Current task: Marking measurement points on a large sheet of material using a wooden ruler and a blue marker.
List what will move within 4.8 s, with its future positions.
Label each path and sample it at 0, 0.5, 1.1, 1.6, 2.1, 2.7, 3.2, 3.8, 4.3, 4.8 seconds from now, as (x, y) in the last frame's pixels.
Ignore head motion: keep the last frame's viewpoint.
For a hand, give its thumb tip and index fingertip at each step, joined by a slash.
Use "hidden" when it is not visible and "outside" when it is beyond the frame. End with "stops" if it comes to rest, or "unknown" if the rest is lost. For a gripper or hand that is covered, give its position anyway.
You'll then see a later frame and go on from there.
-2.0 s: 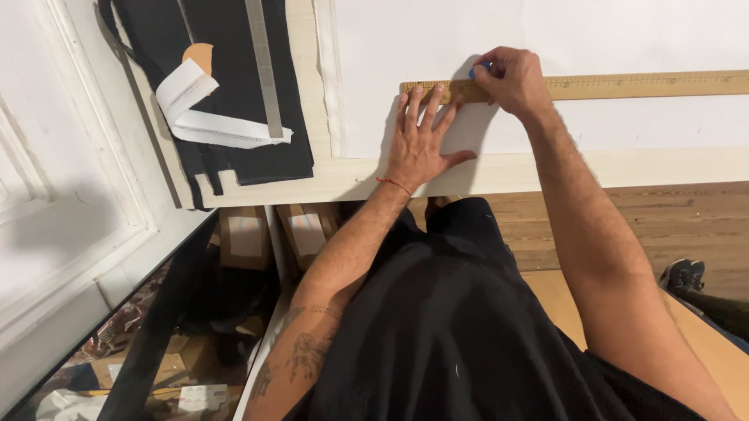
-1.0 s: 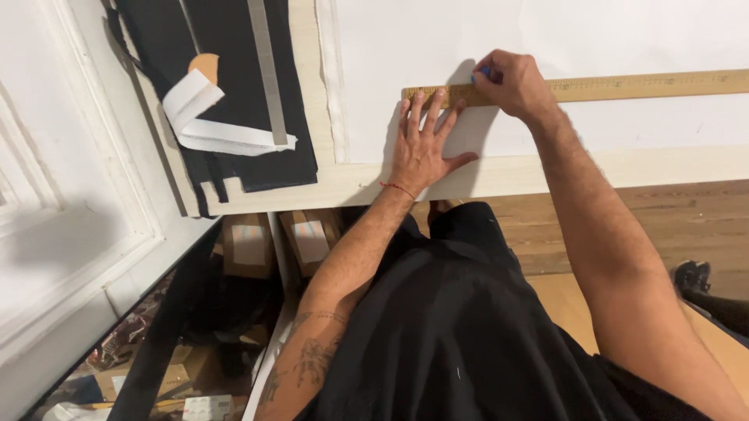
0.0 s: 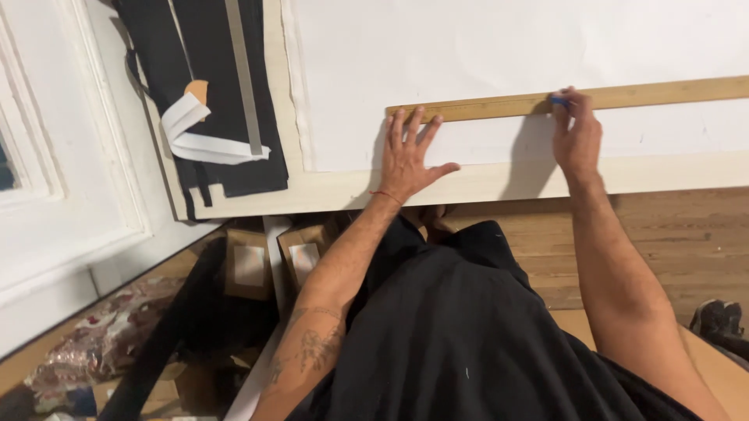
long wooden ruler: (585, 99) (584, 102) (572, 101) (575, 95) (565, 92) (567, 92) (608, 93) (632, 93) (640, 94) (644, 87)
small blue chalk marker: (558, 101) (598, 98) (581, 75) (482, 85) (478, 87) (481, 87) (581, 98) (646, 95) (647, 90) (544, 79)
left hand: (461, 169)/(440, 115) (487, 165)/(470, 113) (490, 165)/(473, 111) (484, 165)/(466, 110) (482, 163)/(467, 108) (484, 161)/(468, 107) (497, 169)/(477, 111) (553, 167)/(534, 107) (554, 165)/(538, 107) (551, 160)/(530, 105)
right hand: (557, 104)/(563, 95) (599, 101)/(607, 96) (583, 80)/(587, 73) (482, 84)/(485, 79) (481, 82)/(485, 82) (484, 82)/(488, 81) (587, 104)/(593, 101) (654, 101)/(656, 102) (652, 91)/(659, 88) (545, 74)/(551, 73)

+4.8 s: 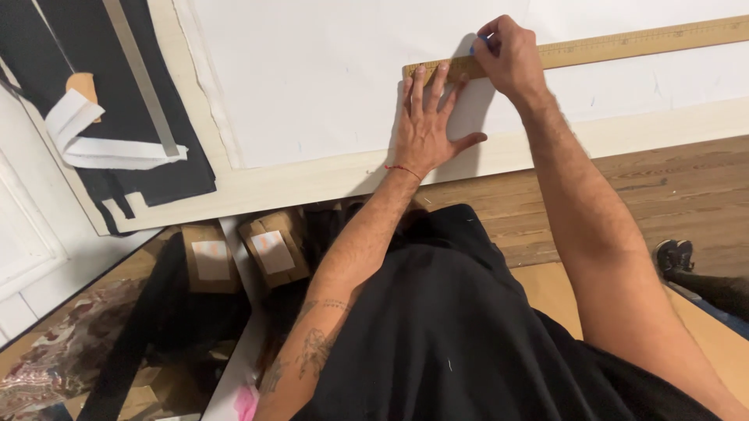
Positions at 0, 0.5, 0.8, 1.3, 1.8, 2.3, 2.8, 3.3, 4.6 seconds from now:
long wooden ruler: (578, 51) (565, 51) (564, 50) (612, 49) (682, 39) (722, 31) outside outside (740, 20)
small blue chalk marker: (476, 46) (476, 37) (476, 39) (558, 48) (623, 58) (638, 56) (641, 41) (555, 35) (589, 9)
left hand: (488, 140)/(462, 78) (487, 141)/(464, 74) (487, 136)/(465, 73) (485, 140)/(466, 75) (542, 142)/(525, 68) (561, 131)/(552, 59) (561, 132)/(551, 64) (555, 129)/(538, 64) (558, 125)/(540, 57)
right hand: (477, 39)/(484, 38) (477, 28)/(487, 27) (480, 29)/(488, 28) (566, 52)/(570, 47) (624, 63)/(636, 59) (639, 63)/(649, 58) (642, 49)/(653, 46) (557, 41)/(559, 28) (588, 15)/(591, 7)

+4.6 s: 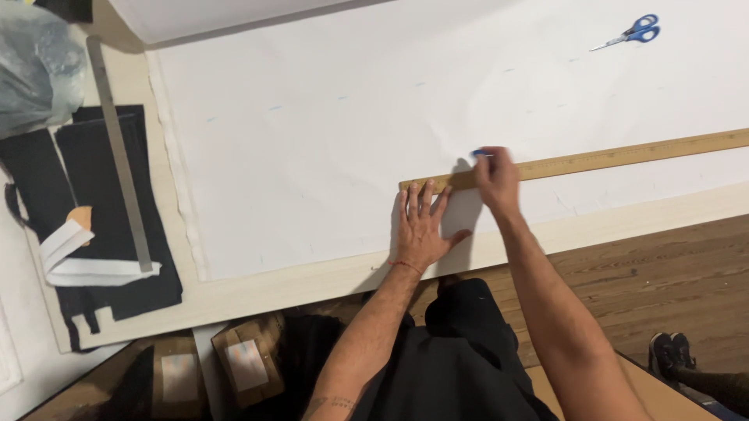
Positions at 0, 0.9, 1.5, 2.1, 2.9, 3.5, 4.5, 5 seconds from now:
long wooden ruler: (576, 163) (623, 152) (633, 148) (611, 144) (620, 144) (660, 139) (689, 131) (684, 131)
small blue chalk marker: (480, 153) (597, 162) (561, 149) (513, 152) (546, 142) (662, 148) (661, 146) (583, 136)
left hand: (473, 237)/(448, 187) (544, 223)/(513, 173) (541, 217)/(515, 170) (534, 214)/(507, 170) (536, 214)/(511, 167) (608, 205)/(574, 160) (606, 204)/(576, 157) (598, 203)/(571, 156)
right hand: (480, 157)/(482, 151) (597, 165)/(605, 162) (560, 154)/(565, 142) (511, 155)/(511, 148) (544, 146)/(545, 138) (668, 151)/(664, 143) (661, 148)/(663, 146) (579, 138)/(583, 135)

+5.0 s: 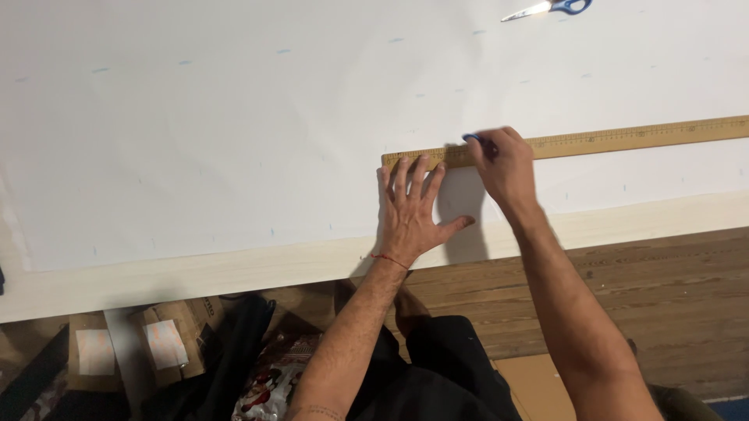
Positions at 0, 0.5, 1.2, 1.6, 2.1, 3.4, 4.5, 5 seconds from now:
long wooden ruler: (569, 145) (547, 145) (545, 146) (567, 143) (599, 139) (628, 130) (610, 130) (637, 131)
small blue chalk marker: (473, 138) (451, 138) (450, 133) (533, 161) (605, 154) (520, 128) (519, 126) (633, 145)
left hand: (472, 223)/(443, 164) (471, 225)/(442, 163) (471, 224)/(443, 162) (473, 228)/(443, 164) (538, 218)/(512, 151) (534, 214)/(512, 154) (533, 211)/(512, 152) (563, 218)/(541, 148)
right hand: (467, 141)/(474, 137) (452, 137)/(457, 133) (453, 130)/(458, 129) (535, 162)/(541, 155) (612, 156)/(612, 147) (521, 129)/(521, 124) (515, 126)/(517, 123) (641, 149)/(639, 140)

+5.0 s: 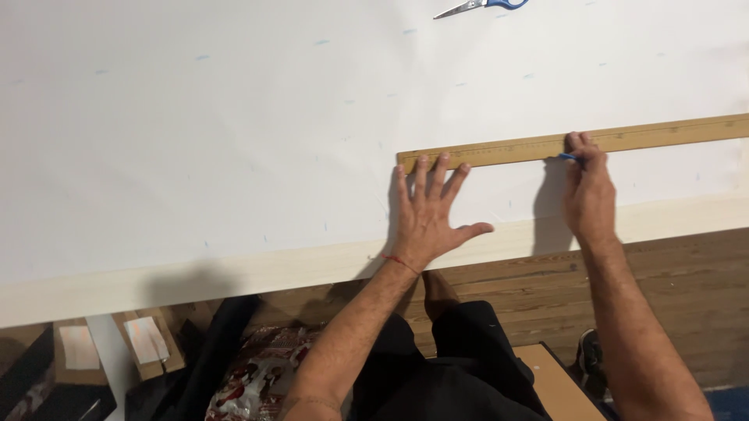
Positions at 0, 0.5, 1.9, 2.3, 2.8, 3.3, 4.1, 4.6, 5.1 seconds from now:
long wooden ruler: (566, 144) (608, 137) (618, 132) (611, 130) (609, 131) (627, 131) (680, 124) (715, 118) (707, 120)
small blue chalk marker: (568, 157) (624, 147) (520, 128) (514, 125) (515, 118) (547, 112) (687, 138) (682, 138) (599, 113)
left hand: (492, 235)/(466, 162) (542, 225)/(521, 157) (535, 221)/(514, 156) (533, 219)/(513, 155) (536, 219)/(514, 154) (533, 218)/(516, 155) (617, 214)/(598, 143) (618, 209)/(600, 141) (606, 209)/(591, 146)
right hand: (575, 161)/(574, 151) (630, 152)/(634, 135) (525, 126)/(526, 126) (519, 122)/(523, 120) (517, 117)/(522, 113) (553, 109)/(552, 106) (693, 142)/(696, 133) (686, 141)/(693, 135) (602, 116)/(603, 113)

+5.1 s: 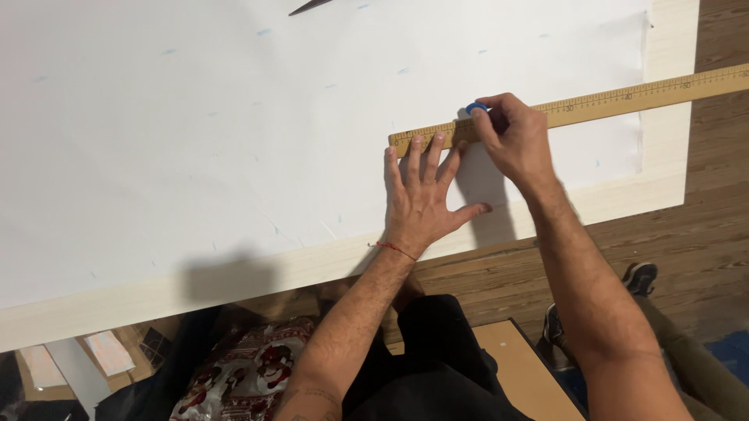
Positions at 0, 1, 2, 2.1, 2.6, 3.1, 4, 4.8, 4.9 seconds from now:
long wooden ruler: (571, 111) (552, 110) (626, 103) (638, 100) (649, 93) (676, 84) (685, 76) stops
small blue chalk marker: (475, 108) (463, 110) (627, 121) (646, 118) (653, 117) (654, 112) (601, 77) (568, 95) (564, 93)
left hand: (489, 210)/(464, 145) (486, 208)/(458, 144) (548, 206)/(523, 129) (565, 203)/(540, 125) (577, 193)/(551, 120) (575, 191)/(553, 119) (574, 186)/(554, 114) (576, 188)/(552, 116) (571, 187)/(548, 119)
right hand: (477, 111)/(480, 107) (466, 109)/(471, 109) (633, 126)/(641, 106) (654, 123)/(657, 104) (660, 122)/(660, 101) (656, 117)/(659, 116) (604, 78)/(608, 75) (565, 96)/(571, 87) (560, 96)/(563, 87)

